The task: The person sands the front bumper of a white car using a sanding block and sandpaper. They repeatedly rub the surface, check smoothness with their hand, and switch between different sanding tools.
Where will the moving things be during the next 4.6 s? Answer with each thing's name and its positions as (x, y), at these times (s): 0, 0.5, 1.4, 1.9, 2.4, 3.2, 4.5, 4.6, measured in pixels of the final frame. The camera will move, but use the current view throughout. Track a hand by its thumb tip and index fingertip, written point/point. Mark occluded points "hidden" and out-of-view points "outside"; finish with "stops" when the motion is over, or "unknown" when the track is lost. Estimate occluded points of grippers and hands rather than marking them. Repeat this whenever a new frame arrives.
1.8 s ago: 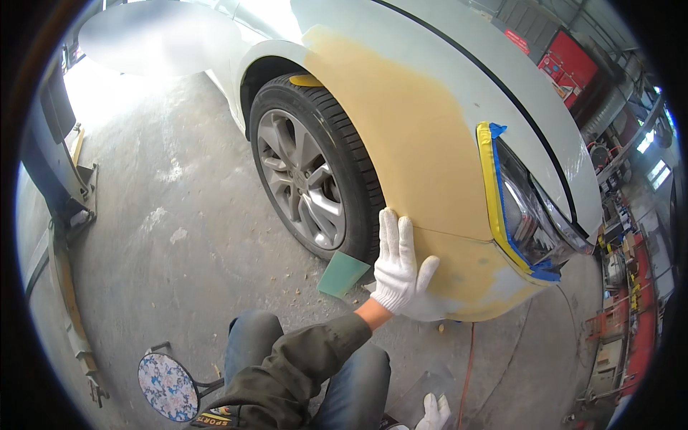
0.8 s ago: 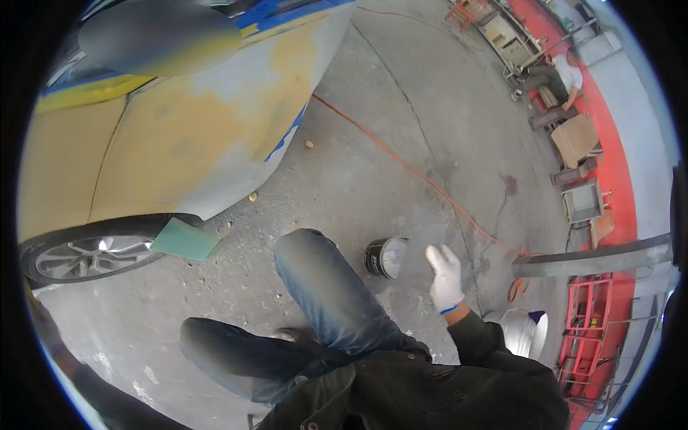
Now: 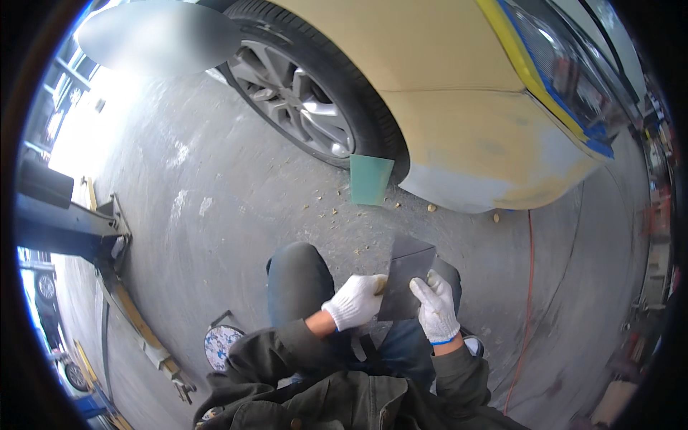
green rectangular plastic board: (370, 180) (374, 178) (241, 282) (227, 342) (210, 282) (71, 280) hidden hidden
grey metal scraper sheet: (406, 279) (450, 289) (354, 252) (300, 254) (264, 263) hidden hidden hidden
left hand: (391, 297)/(392, 290) (366, 183)/(356, 171) (225, 277)/(230, 272) (216, 340)/(213, 336) (197, 280)/(213, 289) (79, 212)/(94, 258) unknown
right hand: (415, 284)/(410, 278) (449, 294)/(449, 298) (357, 247)/(349, 237) (306, 259)/(300, 246) (269, 260)/(267, 251) unknown

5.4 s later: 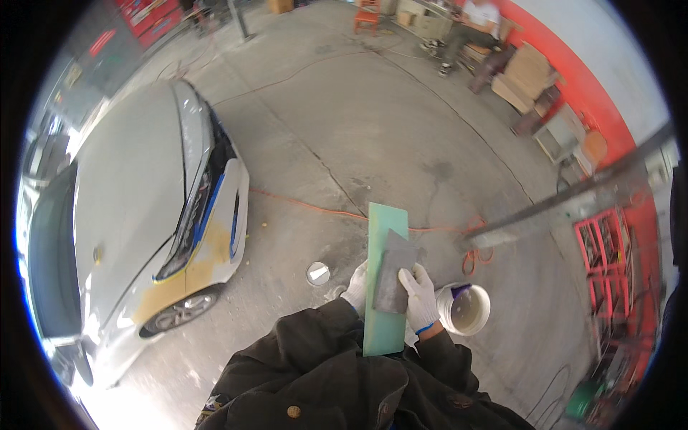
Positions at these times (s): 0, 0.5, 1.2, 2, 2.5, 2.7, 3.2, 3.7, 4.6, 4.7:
green rectangular plastic board: (385, 279) (371, 190) (331, 58) outside outside outside outside outside outside outside
grey metal scraper sheet: (394, 274) (371, 179) (334, 54) outside outside outside outside outside outside outside
left hand: (378, 258)/(389, 259) (367, 185)/(368, 186) (331, 53)/(327, 62) outside/(323, 2) outside outside outside outside outside outside
right hand: (401, 271)/(400, 265) (377, 177)/(385, 157) (341, 56)/(341, 63) outside outside outside outside outside outside outside

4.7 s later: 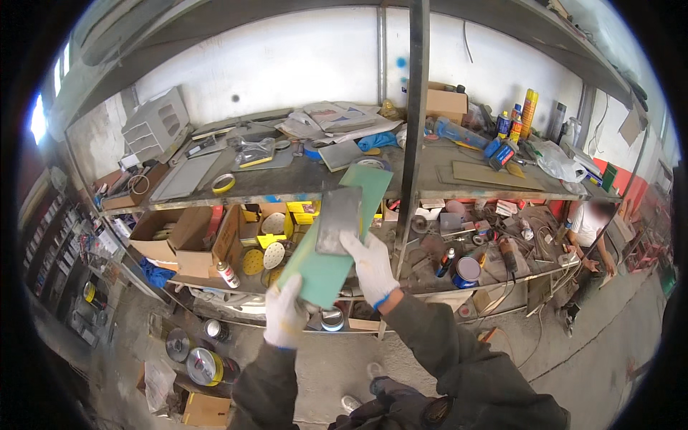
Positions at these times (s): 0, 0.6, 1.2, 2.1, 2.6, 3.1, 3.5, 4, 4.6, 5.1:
green rectangular plastic board: (335, 236) (345, 176) (350, 176) (345, 173) stops
grey metal scraper sheet: (340, 220) (355, 166) stops
small yellow putty spreader: hidden (370, 150) (356, 180) (356, 180) hidden hidden hidden hidden hidden hidden
left hand: (298, 274)/(309, 266) (307, 183)/(312, 184) (292, 219)/(288, 198) (271, 223)/(280, 226) (292, 360)/(298, 360) outside outside (302, 400)/(298, 393) (337, 390)/(321, 384) (338, 387)/(314, 376)
right hand: (346, 233)/(342, 232) (354, 174)/(347, 183) (364, 262)/(350, 269) (355, 297)/(343, 310) (316, 330)/(294, 357) (318, 427)/outside (311, 427)/outside (305, 393)/(303, 401) (288, 340)/(293, 347) (289, 377)/(256, 347)

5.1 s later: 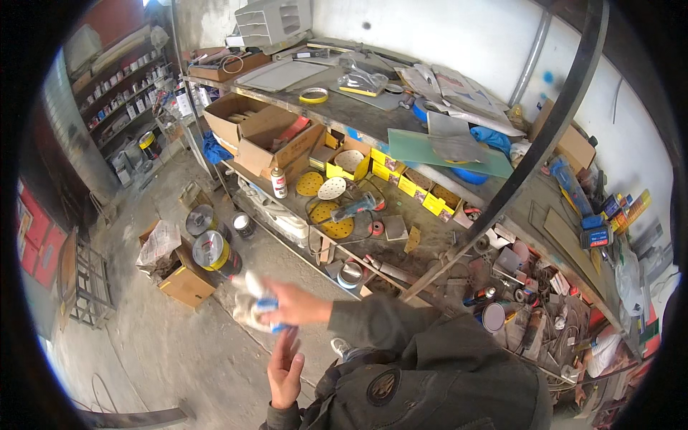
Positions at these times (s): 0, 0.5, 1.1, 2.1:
left hand: (300, 354)/(287, 331) (274, 361)/(279, 353) outside/(296, 428) outside
right hand: (261, 319)/(251, 274) (382, 97)/(385, 59) (216, 359)/(210, 356) outside

